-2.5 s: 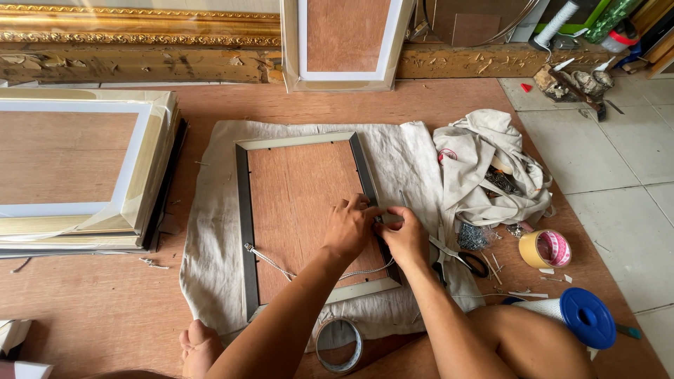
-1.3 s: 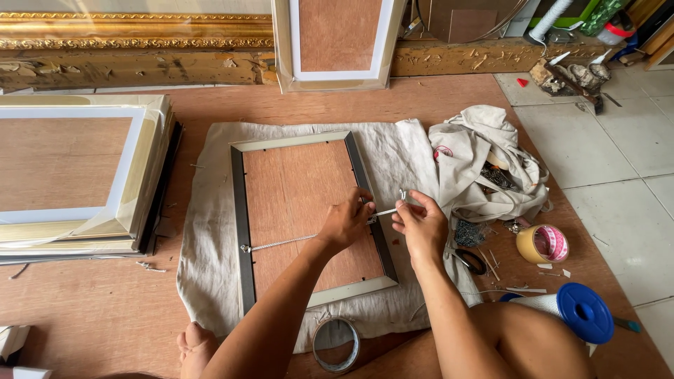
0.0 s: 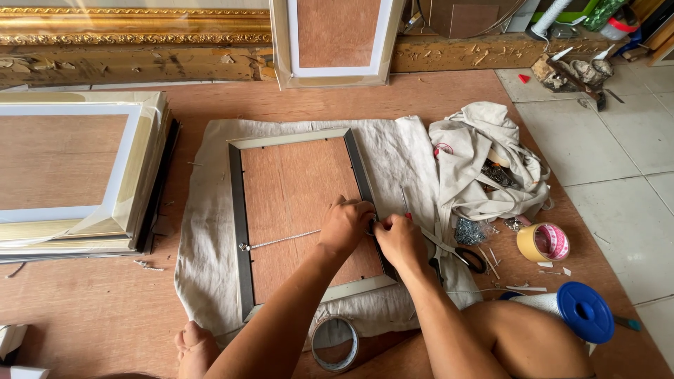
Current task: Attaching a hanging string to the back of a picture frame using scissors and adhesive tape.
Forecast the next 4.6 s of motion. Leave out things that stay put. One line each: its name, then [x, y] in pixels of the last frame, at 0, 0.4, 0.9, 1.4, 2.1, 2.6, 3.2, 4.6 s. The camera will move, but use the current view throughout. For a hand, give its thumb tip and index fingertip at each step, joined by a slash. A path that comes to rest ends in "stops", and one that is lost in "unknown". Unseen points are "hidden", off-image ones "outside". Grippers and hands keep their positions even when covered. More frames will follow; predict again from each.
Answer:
white hanging string: [307, 234] [307, 235] [309, 235] [310, 235] [312, 235] [312, 239] [309, 259] [306, 308]
left hand: [373, 214]/[372, 214] [366, 212]/[371, 203] [366, 216]/[365, 214] [375, 207]/[368, 190] [376, 219]/[381, 194] [375, 212]/[368, 191] [377, 212]/[367, 192] [334, 257]/[328, 256]
right hand: [377, 227]/[381, 230] [373, 225]/[379, 229] [368, 216]/[374, 212] [386, 210]/[385, 207] [390, 211]/[389, 200] [388, 210]/[382, 203] [379, 212]/[376, 209] [364, 235]/[364, 228]

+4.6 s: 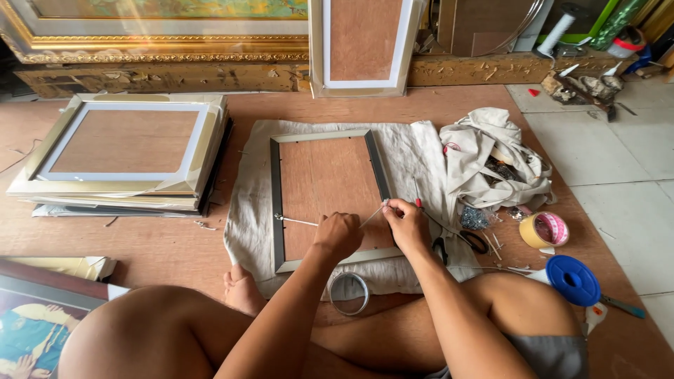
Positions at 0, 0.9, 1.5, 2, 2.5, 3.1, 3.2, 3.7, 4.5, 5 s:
white hanging string: [335, 227] [334, 248] [331, 247] [330, 215] [329, 211] [299, 242] stops
brown adhesive tape roll: [349, 294] [349, 294] [349, 294] [349, 294] [349, 294] [344, 293] [351, 279] [339, 289] [350, 262] [356, 246]
left hand: [358, 233]/[352, 233] [358, 268]/[352, 255] [354, 267]/[346, 254] [357, 219]/[358, 220] [363, 213]/[364, 214] [333, 277]/[328, 273] [339, 263]/[332, 261] [335, 252]/[330, 235] [341, 286]/[328, 270] [350, 261]/[341, 232]
right hand: [384, 210]/[384, 206] [382, 209]/[383, 206] [384, 207]/[382, 203] [390, 199]/[385, 196] [383, 198]/[379, 196] [393, 203]/[387, 199] [391, 210]/[387, 203] [360, 269]/[359, 237] [367, 271]/[358, 254] [353, 267]/[361, 216]

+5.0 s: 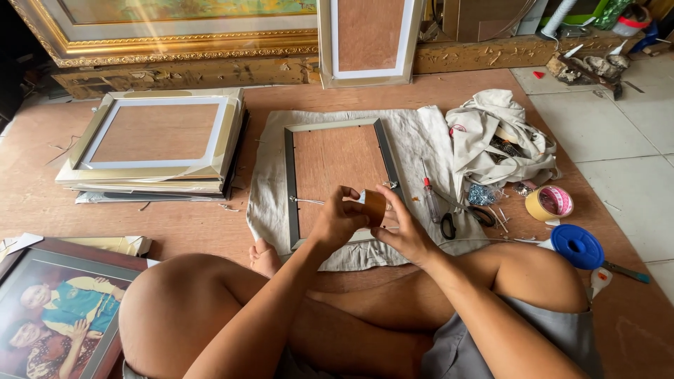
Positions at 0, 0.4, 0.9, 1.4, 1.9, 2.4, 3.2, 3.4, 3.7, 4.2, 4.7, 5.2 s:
brown adhesive tape roll: [372, 207] [379, 203] [375, 194] [371, 201] [377, 204] [379, 201] [372, 209] [367, 211] [368, 211] [373, 210] [385, 198] [380, 196]
left hand: [367, 222]/[358, 198] [375, 226]/[382, 213] [370, 221]/[373, 215] [374, 222]/[376, 213] [368, 209]/[370, 211] [366, 215]/[376, 206] [367, 187]/[372, 208] [369, 187]/[375, 207] [378, 195]/[386, 207] [374, 193]/[380, 210] [378, 219]/[386, 220] [371, 208]/[373, 215]
right hand: [369, 228]/[375, 184] [380, 227]/[386, 180] [378, 215]/[381, 185] [378, 214]/[377, 209] [376, 224]/[380, 187] [376, 220]/[390, 181] [365, 232]/[384, 185] [363, 229]/[380, 184] [367, 214]/[372, 188] [377, 210]/[379, 195] [386, 204]/[393, 179] [371, 220]/[395, 178]

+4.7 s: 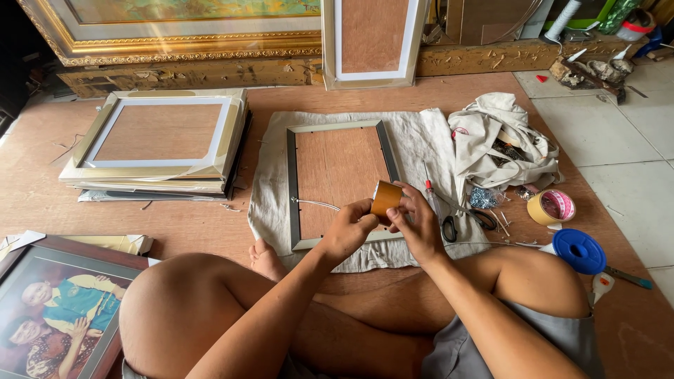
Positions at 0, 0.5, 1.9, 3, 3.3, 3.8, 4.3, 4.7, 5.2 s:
left hand: [379, 223]/[387, 223] [372, 212]/[374, 218] [377, 231]/[390, 222] [376, 226]/[392, 207] [376, 227]/[389, 211] [375, 221]/[381, 216] [373, 215]/[378, 212] stops
right hand: [388, 208]/[395, 183] [372, 224]/[396, 181] [415, 184]/[387, 232] [399, 202]/[400, 181] [406, 197]/[396, 188] [380, 223]/[393, 188] [379, 226]/[388, 192] [381, 224]/[396, 187] [381, 228]/[391, 193]

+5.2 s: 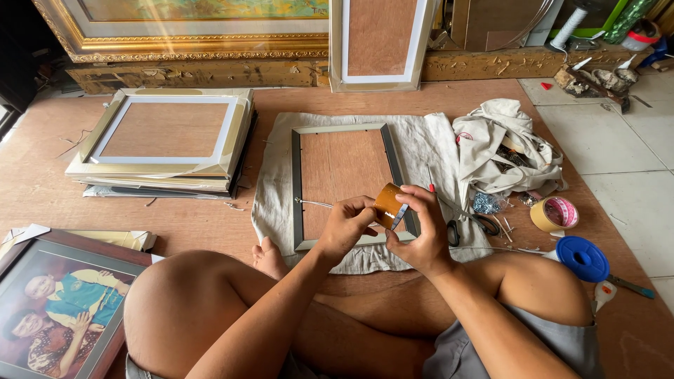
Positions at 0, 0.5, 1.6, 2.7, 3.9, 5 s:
brown adhesive tape roll: [392, 206] [393, 207] [391, 211] [390, 209] [375, 214] [378, 228]
left hand: [375, 213]/[385, 214] [375, 217]/[383, 222] [378, 219]/[377, 227] [373, 215]/[375, 219] [379, 233]/[380, 234] [383, 234]/[377, 236]
right hand: [386, 229]/[397, 195] [392, 232]/[399, 192] [392, 235]/[395, 193] [392, 232]/[393, 193] [391, 211]/[391, 209] [402, 206]/[398, 210]

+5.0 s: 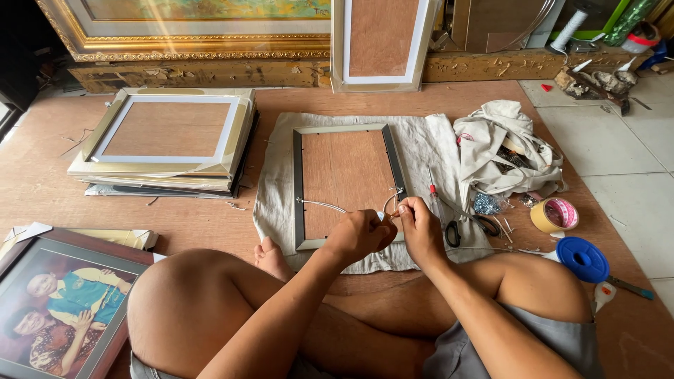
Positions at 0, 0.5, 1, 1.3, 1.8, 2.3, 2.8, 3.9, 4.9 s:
brown adhesive tape roll: [379, 227] [388, 225] [376, 227] [380, 234] [356, 218] [356, 218] [355, 216] [369, 213] [355, 213]
left hand: [384, 234]/[378, 235] [387, 229]/[385, 229] [390, 224]/[375, 231] [397, 232]/[382, 241] [371, 205]/[364, 218] [373, 207]/[366, 218] [374, 207]/[368, 217] [379, 229]/[380, 220] [372, 214]/[370, 216]
right hand: [403, 206]/[399, 210] [398, 209]/[391, 198] [388, 212]/[394, 217] [450, 183]/[449, 190] [393, 207]/[391, 206] [401, 198]/[405, 215] [394, 206]/[398, 220] [381, 214]/[386, 212] [384, 212]/[381, 207]

